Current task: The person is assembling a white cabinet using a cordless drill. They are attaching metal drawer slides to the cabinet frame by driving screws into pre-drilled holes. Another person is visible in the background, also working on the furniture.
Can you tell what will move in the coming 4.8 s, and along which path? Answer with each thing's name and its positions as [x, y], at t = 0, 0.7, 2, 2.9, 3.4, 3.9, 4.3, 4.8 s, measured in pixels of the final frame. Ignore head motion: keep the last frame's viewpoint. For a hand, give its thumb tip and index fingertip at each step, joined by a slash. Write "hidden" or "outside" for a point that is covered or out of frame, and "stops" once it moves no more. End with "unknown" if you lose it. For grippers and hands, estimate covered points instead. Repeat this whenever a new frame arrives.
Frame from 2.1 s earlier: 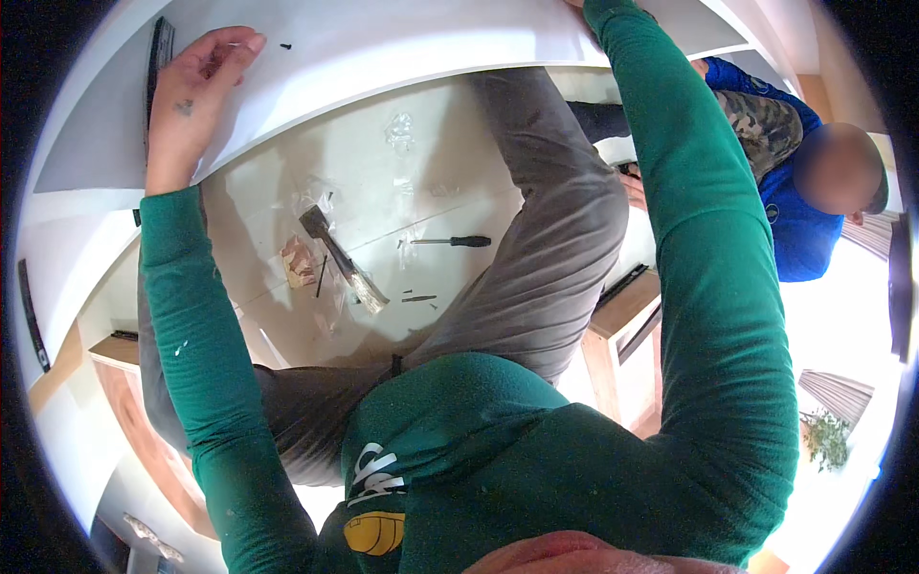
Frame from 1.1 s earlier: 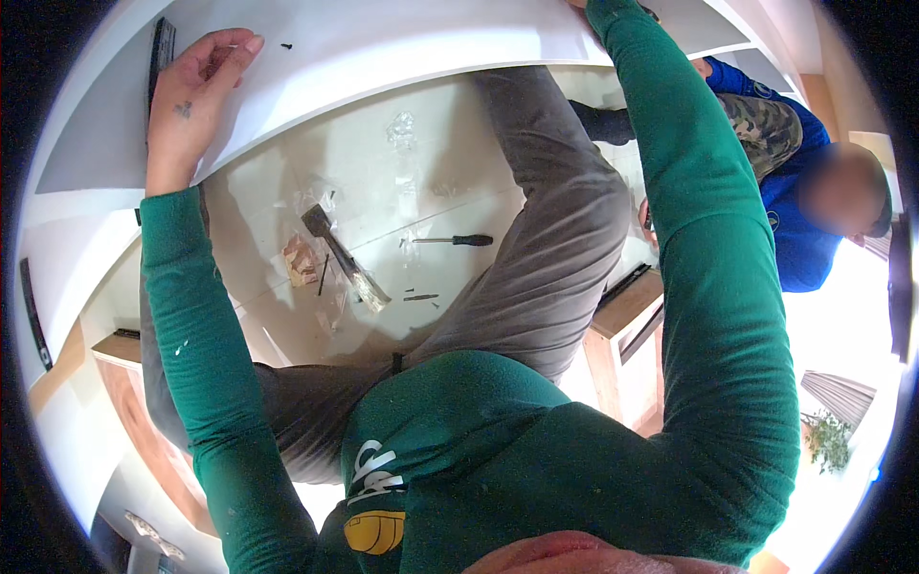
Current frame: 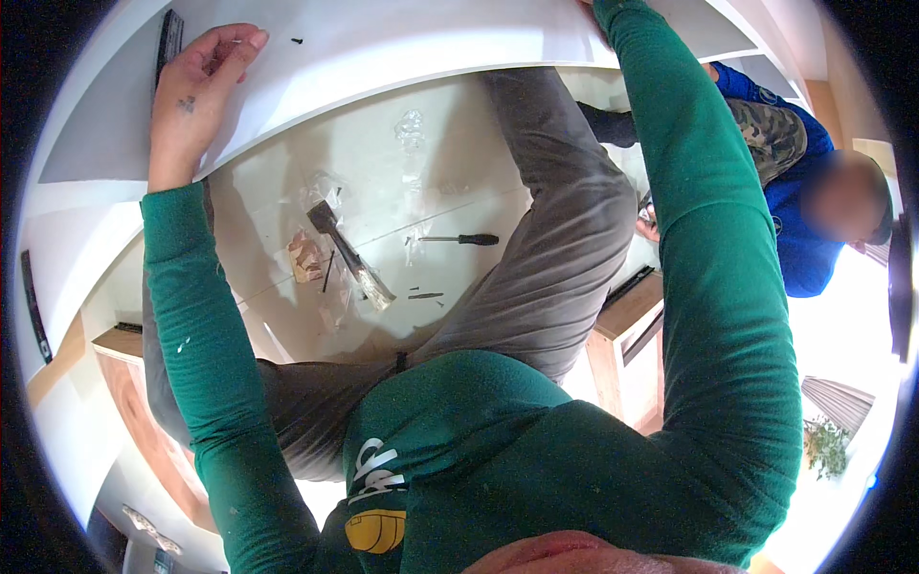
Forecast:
black and yellow cordless drill: hidden outside [511, 12] stops
black metal drawer slide: hidden [650, 32] [616, 11] [537, 191] [378, 234] [376, 233] [384, 215] [430, 197]
left hand: [257, 41]/[255, 37] [320, 48]/[307, 33] [324, 69]/[307, 53] [514, 139]/[518, 127] [348, 161]/[376, 133] [325, 168]/[362, 111] [328, 156]/[351, 109] [388, 136]/[379, 107]
right hand: outside outside [615, 16]/[626, 14] [546, 275]/[556, 229] [411, 350]/[425, 242] [415, 348]/[421, 255] [443, 321]/[440, 248] [484, 286]/[490, 264]

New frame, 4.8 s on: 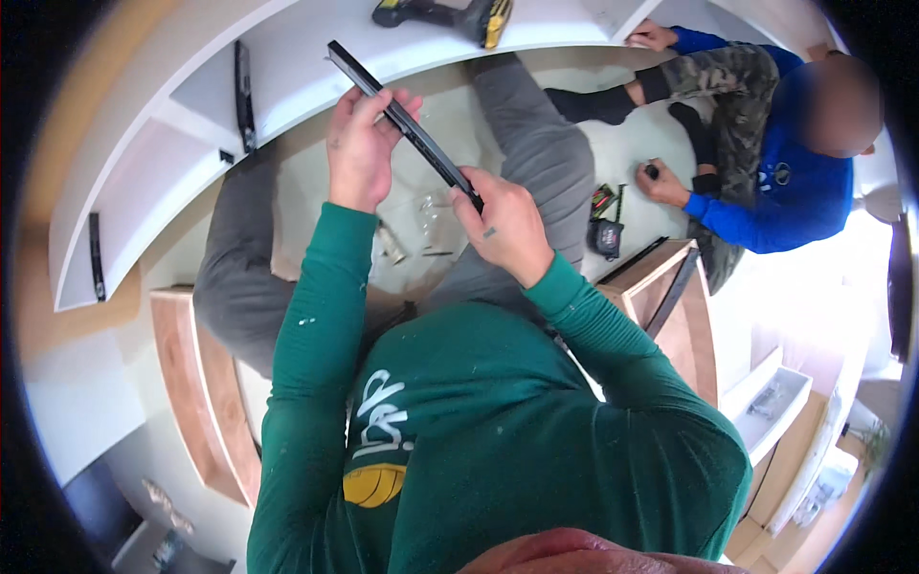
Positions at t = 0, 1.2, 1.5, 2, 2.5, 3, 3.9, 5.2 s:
black metal drawer slide: [408, 126] [604, 20] [609, 24] [608, 26] [610, 26] [602, 20] [602, 20] [614, 31]
left hand: [381, 94]/[379, 84] [458, 126]/[454, 112] [459, 134]/[456, 118] [456, 136]/[450, 122] [457, 135]/[448, 123] [461, 118]/[450, 107] [447, 90]/[440, 85] [441, 111]/[439, 103]
right hand: [457, 195]/[464, 181] [622, 45]/[637, 49] [618, 39]/[636, 46] [617, 32]/[635, 43] [618, 34]/[635, 42] [635, 37]/[650, 51] [573, 119]/[591, 127] [615, 29]/[637, 29]

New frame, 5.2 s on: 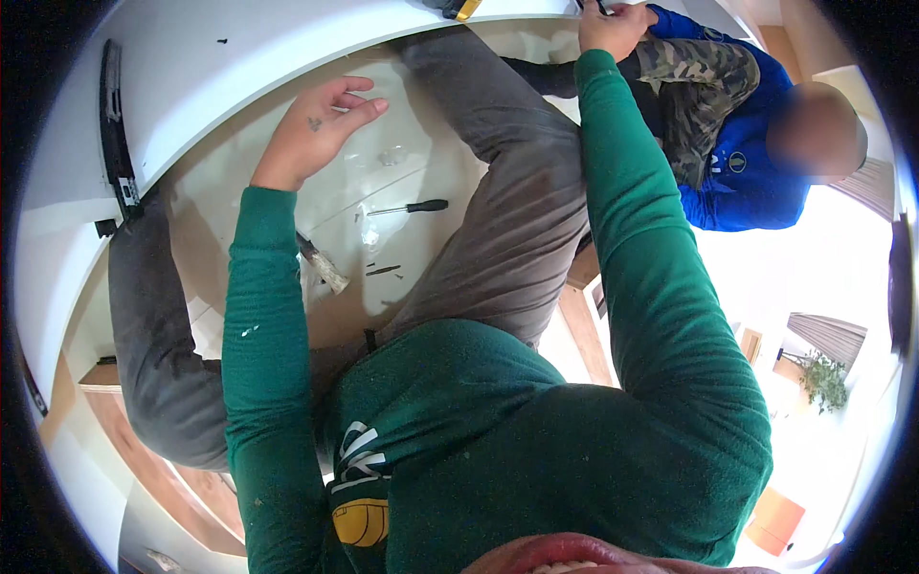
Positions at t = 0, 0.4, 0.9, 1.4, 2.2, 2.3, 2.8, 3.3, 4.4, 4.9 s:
black metal drawer slide: [592, 4] [592, 6] [588, 2] [588, 7] outside outside outside stops
left hand: [379, 105]/[370, 89] [376, 106]/[367, 90] [375, 105]/[366, 89] [370, 106]/[360, 90] [401, 83]/[391, 65] [405, 81]/[400, 63] [394, 79]/[387, 64] [388, 81]/[383, 67] [368, 91]/[363, 77] [363, 92]/[358, 79]
right hand: [592, 2]/[618, 6] [598, 5]/[608, 6] [599, 5]/[610, 6] [608, 20]/[635, 20] [624, 19]/[621, 17] [626, 18]/[621, 17] [613, 8]/[614, 13] [610, 6]/[617, 9] outside outside

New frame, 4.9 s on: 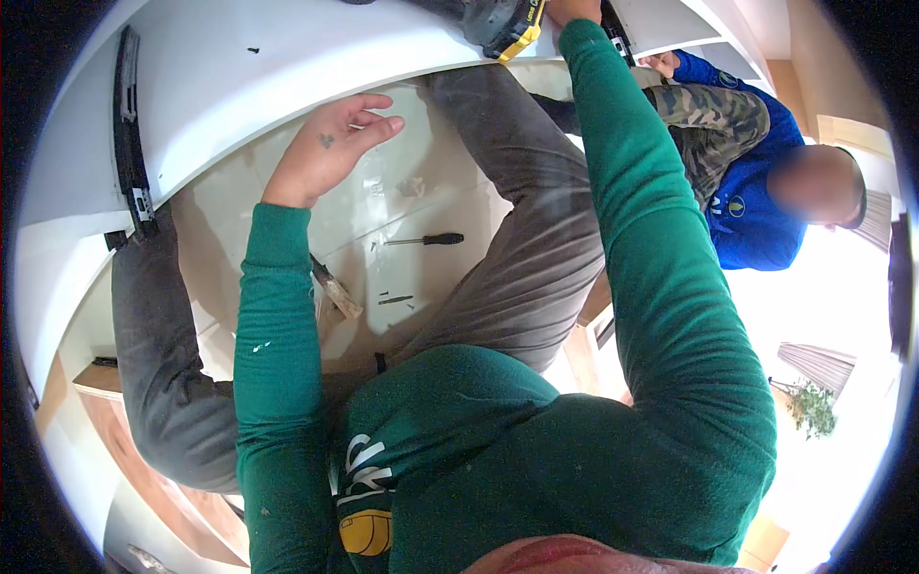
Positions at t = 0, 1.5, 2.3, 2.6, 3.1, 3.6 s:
black metal drawer slide: [612, 22] [603, 16] [604, 14] [616, 24] outside [609, 16]
right hand: outside [595, 28]/[618, 42] [596, 27]/[619, 40] outside outside outside

